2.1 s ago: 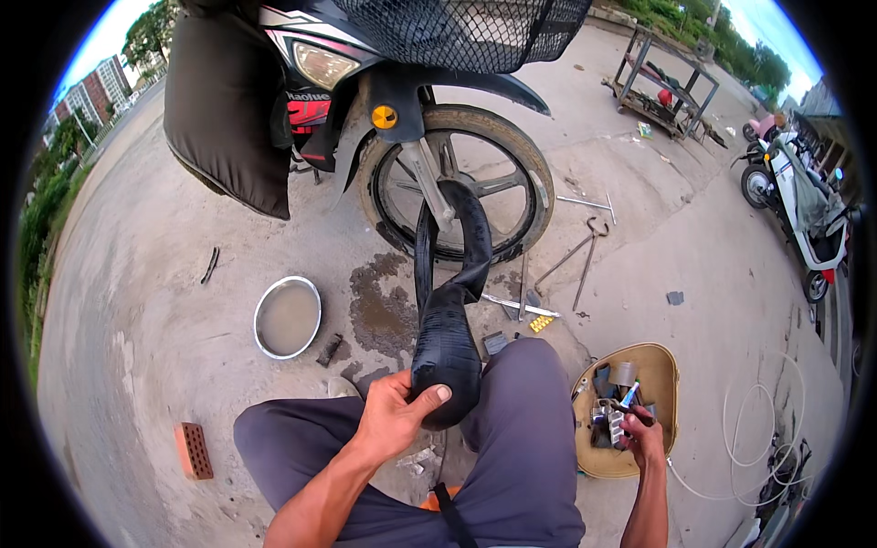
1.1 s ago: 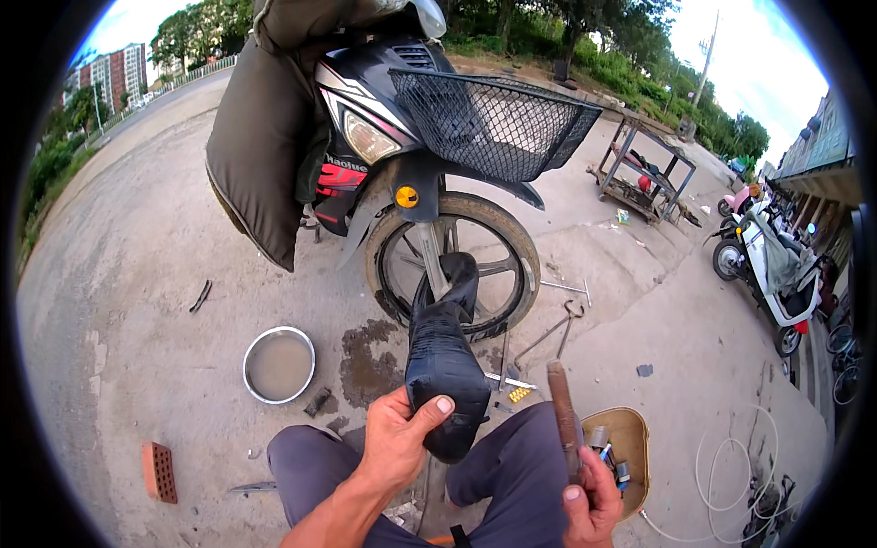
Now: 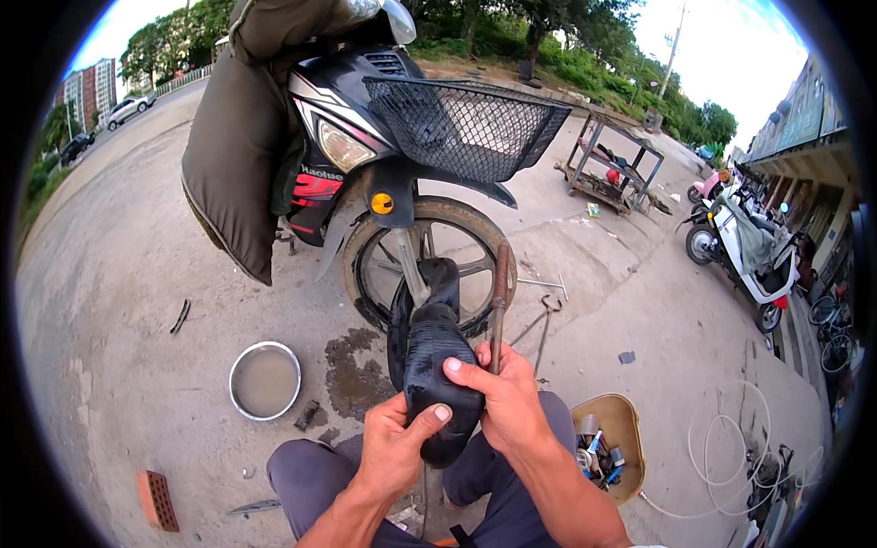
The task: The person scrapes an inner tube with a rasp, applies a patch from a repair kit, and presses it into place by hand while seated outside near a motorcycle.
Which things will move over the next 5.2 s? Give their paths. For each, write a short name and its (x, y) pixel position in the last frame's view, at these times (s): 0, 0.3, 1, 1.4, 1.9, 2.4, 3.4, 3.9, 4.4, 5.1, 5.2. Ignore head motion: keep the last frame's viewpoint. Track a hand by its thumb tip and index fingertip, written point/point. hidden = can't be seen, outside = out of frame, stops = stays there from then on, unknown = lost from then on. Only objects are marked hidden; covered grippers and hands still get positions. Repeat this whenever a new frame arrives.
black rubber inner tube: (437, 359) (433, 356) (437, 356) (437, 357) (436, 360) (443, 356) (450, 360) (451, 355) (457, 354) (442, 353) (435, 356)
rusty metal rasp: (499, 310) (497, 307) (504, 308) (497, 315) (548, 324) (483, 420) (481, 396) (481, 389) (489, 410) (477, 386) (467, 385)
left hand: (449, 409)/(453, 398) (442, 406)/(446, 390) (448, 405)/(451, 387) (447, 410)/(450, 391) (450, 406)/(454, 392) (457, 406)/(462, 394) (470, 413)/(476, 401) (470, 411)/(476, 397) (468, 408)/(473, 396) (464, 409)/(469, 395) (454, 409)/(460, 394)
right hand: (451, 362)/(483, 359) (447, 352)/(478, 350) (453, 349)/(484, 344) (450, 354)/(477, 351) (510, 388)/(518, 378) (498, 490)/(504, 451) (501, 465)/(504, 428) (496, 464)/(502, 423) (503, 477)/(506, 443) (496, 463)/(498, 425) (490, 461)/(492, 422)

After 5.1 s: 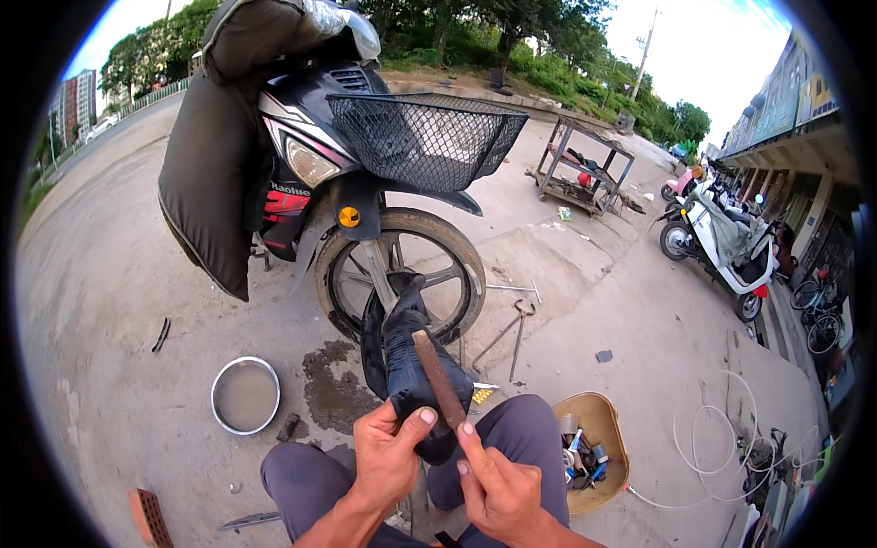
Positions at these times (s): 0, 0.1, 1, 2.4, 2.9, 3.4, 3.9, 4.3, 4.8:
rusty metal rasp: (444, 390) (434, 389) (453, 421) (425, 401) (452, 413) (433, 383) (441, 413) (517, 323) (451, 309)
left hand: (432, 412)/(437, 399) (423, 413)/(428, 399) (431, 412)/(436, 397) (415, 416)/(421, 402) (431, 412)/(439, 401) (423, 414)/(429, 402) (419, 413)/(424, 401) (419, 419)/(429, 405) (408, 420)/(409, 403)
right hand: (468, 464)/(465, 427) (462, 463)/(458, 424) (481, 486)/(483, 453) (458, 473)/(454, 437) (472, 484)/(474, 450) (458, 459)/(455, 421) (470, 481)/(468, 448) (505, 392)/(509, 360) (416, 365)/(439, 360)

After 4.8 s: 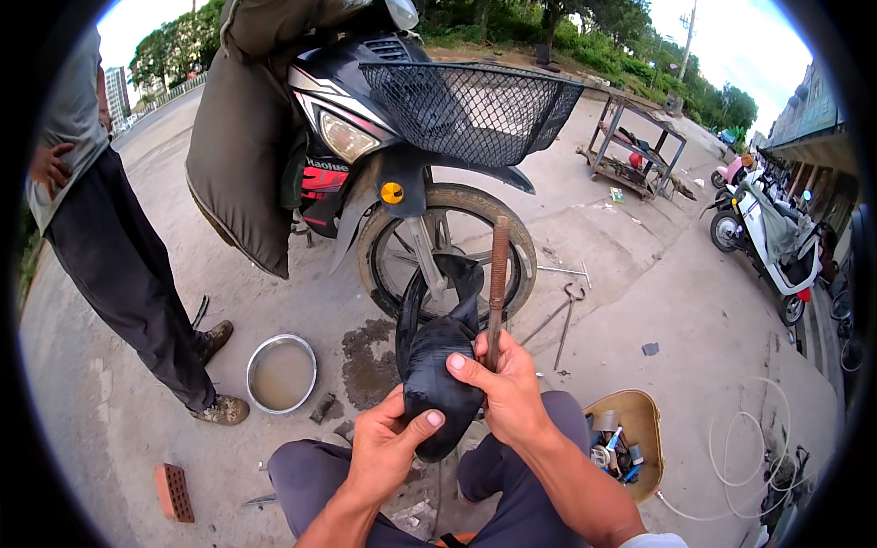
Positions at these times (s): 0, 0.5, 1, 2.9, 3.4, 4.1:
black rubber inner tube: (436, 353) (433, 351) (430, 356) hidden (465, 387) (482, 348)
rusty metal rasp: (496, 296) (499, 301) (497, 305) (576, 333) (637, 376) (688, 515)
right hand: (454, 357)/(480, 352) (443, 353)/(474, 356) (444, 351)/(472, 356) (562, 374)/(541, 379) (603, 411)/(588, 403) (655, 544)/(645, 535)

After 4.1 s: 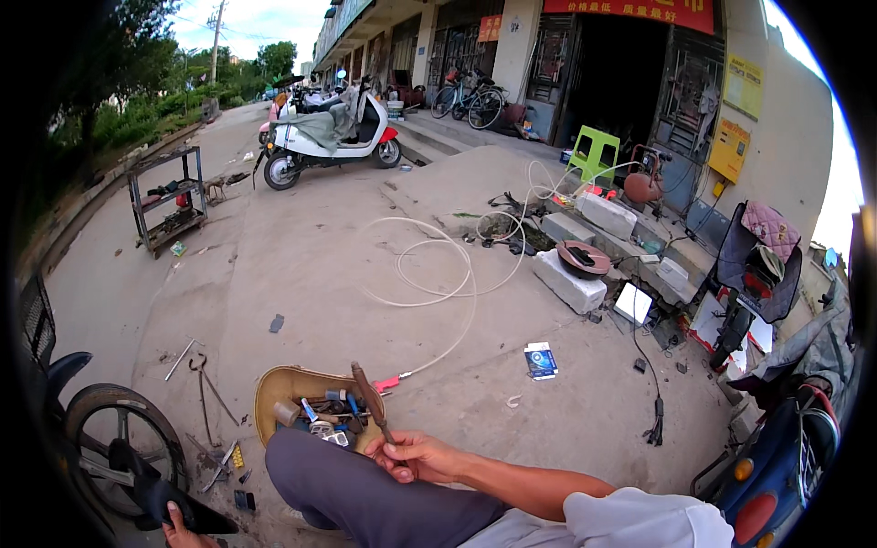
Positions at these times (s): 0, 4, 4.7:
black rubber inner tube: (156, 496) (174, 472) (151, 499)
rusty metal rasp: (373, 403) (409, 373) (409, 373)
left hand: (167, 501)/(171, 506) (189, 481)/(182, 477) (170, 494)/(164, 488)

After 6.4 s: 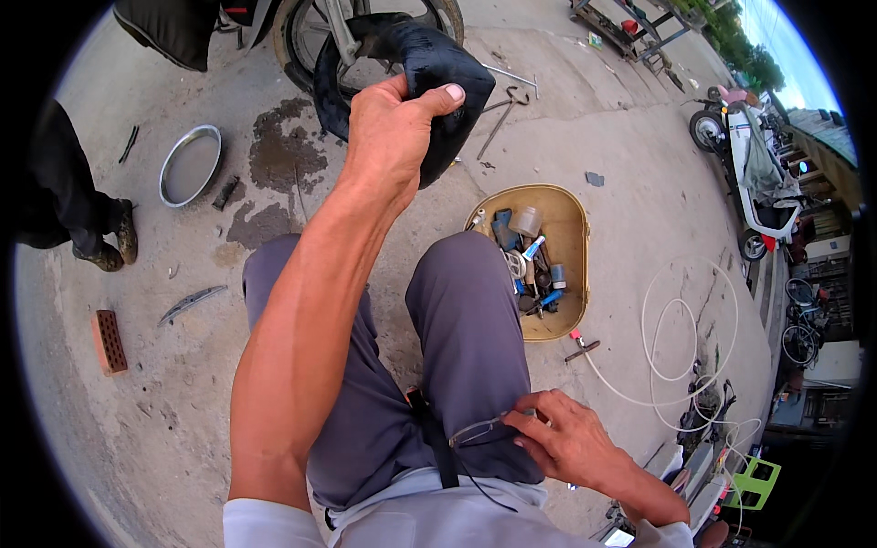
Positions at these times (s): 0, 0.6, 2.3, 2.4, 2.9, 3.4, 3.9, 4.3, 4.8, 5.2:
black rubber inner tube: (428, 71) (415, 77) (390, 70) (386, 77) (355, 82) (361, 87) (341, 85) (368, 82) (375, 82) (379, 81)
eyeglasses: (478, 433) (558, 383) hidden hidden hidden hidden hidden hidden hidden hidden
left hand: (461, 92)/(460, 86) (443, 100)/(443, 93) (417, 112)/(418, 100) (409, 114)/(411, 104) (374, 116)/(376, 104) (378, 130)/(381, 119) (350, 124)/(354, 113) (373, 130)/(376, 122) (382, 128)/(385, 113) (386, 125)/(389, 108)
right hand: (521, 447)/(506, 425) (618, 390)/(615, 378) unknown

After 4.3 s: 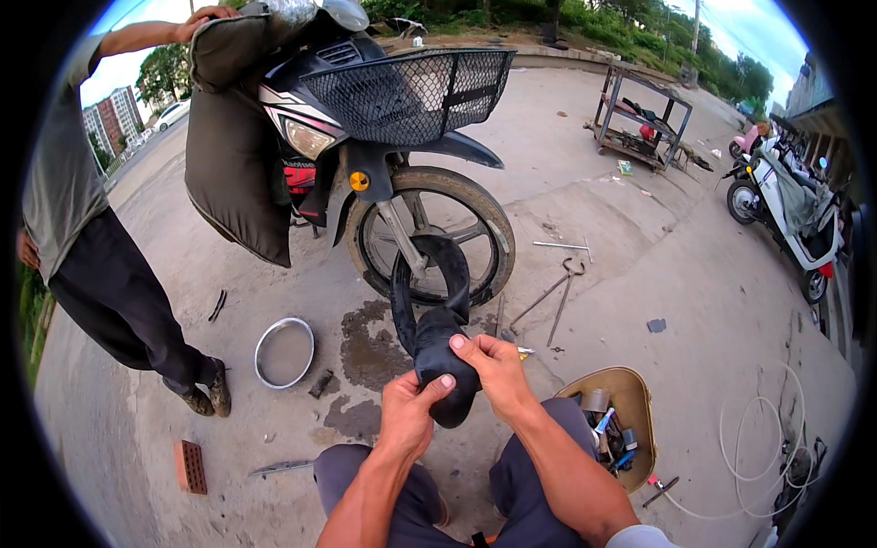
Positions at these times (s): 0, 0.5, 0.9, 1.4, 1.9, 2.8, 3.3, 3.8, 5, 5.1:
right hand: (458, 335)/(458, 361) (465, 330)/(454, 346) (468, 329)/(452, 341) (452, 336)/(444, 350) (457, 332)/(443, 340) stops

